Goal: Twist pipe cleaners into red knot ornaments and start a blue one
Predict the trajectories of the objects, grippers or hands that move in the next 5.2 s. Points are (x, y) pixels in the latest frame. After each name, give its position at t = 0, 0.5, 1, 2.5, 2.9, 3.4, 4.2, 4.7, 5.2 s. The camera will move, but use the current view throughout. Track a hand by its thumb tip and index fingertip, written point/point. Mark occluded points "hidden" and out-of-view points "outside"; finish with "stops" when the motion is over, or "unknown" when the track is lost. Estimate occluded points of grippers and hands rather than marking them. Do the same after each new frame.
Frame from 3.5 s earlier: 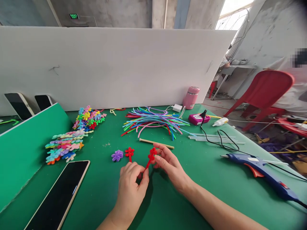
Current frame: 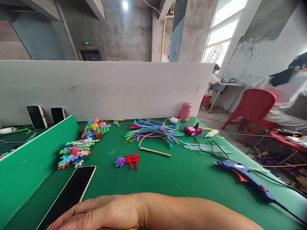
pile of multicolored pipe cleaners: (153, 131) (153, 131) (153, 131) (150, 124) (151, 125) (151, 128) stops
right hand: outside (141, 201)/(141, 200) unknown

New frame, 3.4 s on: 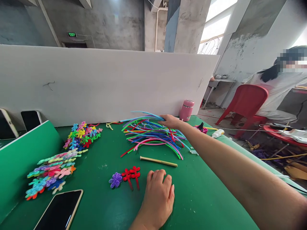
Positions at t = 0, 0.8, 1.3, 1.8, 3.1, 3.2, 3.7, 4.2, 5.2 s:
pair of light blue pipe cleaners: hidden hidden hidden hidden (169, 111) (170, 110) (174, 95) (150, 148) (141, 166)
left hand: (169, 185)/(173, 183) (170, 186)/(173, 184) (169, 186)/(173, 186) (169, 186)/(173, 187) (170, 187)/(173, 188) (170, 187)/(173, 189) (167, 182)/(170, 174) (153, 173)/(159, 173) (147, 167)/(151, 175)
right hand: (158, 123)/(158, 121) (159, 132)/(158, 120) (156, 135)/(153, 129) (157, 138)/(154, 136) (167, 110)/(166, 110) (168, 107)/(166, 107) (173, 92)/(172, 88) (145, 139)/(144, 135) (175, 101)/(174, 98)

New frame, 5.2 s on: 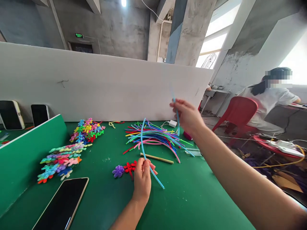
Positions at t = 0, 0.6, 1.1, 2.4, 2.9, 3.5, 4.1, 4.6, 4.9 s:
pair of light blue pipe cleaners: (144, 157) (143, 162) (142, 162) (141, 158) stops
pile of multicolored pipe cleaners: (154, 136) (154, 136) (153, 134) (147, 136) stops
purple pipe cleaner: hidden hidden hidden hidden hidden (151, 122) (156, 114) (146, 119) (154, 120)
left hand: (149, 159)/(151, 166) (146, 156)/(148, 163) (142, 159)/(147, 164) stops
right hand: (175, 105)/(174, 102) (149, 164)/(148, 165) (160, 137)/(159, 129) (158, 135)/(153, 130) (157, 133)/(153, 126) (161, 125)/(159, 125) (158, 115)/(156, 116) (153, 116)/(152, 117) (156, 121)/(157, 121)

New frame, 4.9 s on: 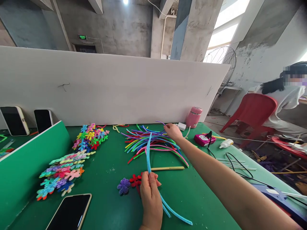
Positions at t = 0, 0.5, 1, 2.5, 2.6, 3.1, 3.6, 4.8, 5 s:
pair of light blue pipe cleaners: (149, 172) (150, 174) (164, 183) (157, 176) (154, 178) (163, 178) (191, 169) (172, 157) (173, 157)
single light blue pipe cleaner: hidden hidden hidden (208, 153) (200, 150) (205, 180) stops
left hand: (151, 171)/(157, 179) (153, 172)/(157, 180) (166, 186)/(170, 198) (161, 181)/(165, 186) (159, 181)/(163, 188) (166, 185)/(170, 193) (182, 192)/(184, 197) (176, 189)/(180, 192) (187, 199)/(188, 212)
right hand: (164, 125)/(165, 125) (170, 141)/(167, 138) (157, 136)/(154, 139) (203, 152)/(195, 147) (197, 151)/(191, 148) (174, 175)/(166, 170) (182, 180)/(175, 182) (186, 182)/(177, 171) (185, 182)/(177, 168)

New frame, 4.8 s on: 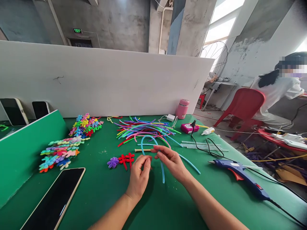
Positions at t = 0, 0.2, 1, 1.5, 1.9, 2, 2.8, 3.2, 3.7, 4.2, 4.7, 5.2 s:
pair of light blue pipe cleaners: (151, 136) (151, 136) (158, 137) (170, 133) (165, 134) (166, 134) (171, 133) (172, 132) (167, 130) (163, 129) (159, 129) (158, 129)
left hand: (151, 159)/(155, 162) (158, 165)/(159, 174) (160, 169)/(163, 176) (155, 160)/(158, 170) (160, 163)/(159, 171) (158, 161)/(157, 169) (156, 160)/(155, 167) (158, 162)/(157, 169) (155, 159)/(155, 165) (157, 160)/(156, 168) stops
right hand: (158, 153)/(154, 146) (158, 153)/(154, 145) (152, 159)/(149, 164) (162, 148)/(158, 152) (157, 152)/(155, 157) (154, 157)/(152, 160) (155, 156)/(153, 158) (155, 155)/(156, 162) (158, 151)/(154, 151) (156, 154)/(153, 151) (155, 156)/(156, 160) (155, 156)/(154, 160)

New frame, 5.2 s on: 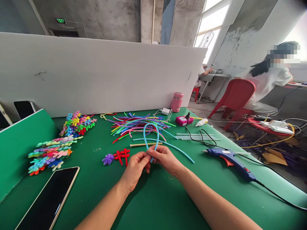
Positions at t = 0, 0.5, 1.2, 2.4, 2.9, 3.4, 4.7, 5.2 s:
pair of light blue pipe cleaners: (151, 123) (149, 126) (152, 124) (160, 147) (158, 163) (155, 162) (150, 143) (152, 152)
left hand: (152, 156)/(152, 162) (152, 157)/(151, 164) (154, 157)/(153, 165) (158, 173)/(149, 180) unknown
right hand: (149, 149)/(149, 154) (149, 149)/(147, 153) (149, 150)/(150, 155) (165, 133)/(164, 129) (161, 136)/(162, 131) (160, 136)/(159, 133) (139, 155)/(139, 163) (156, 136)/(157, 143)

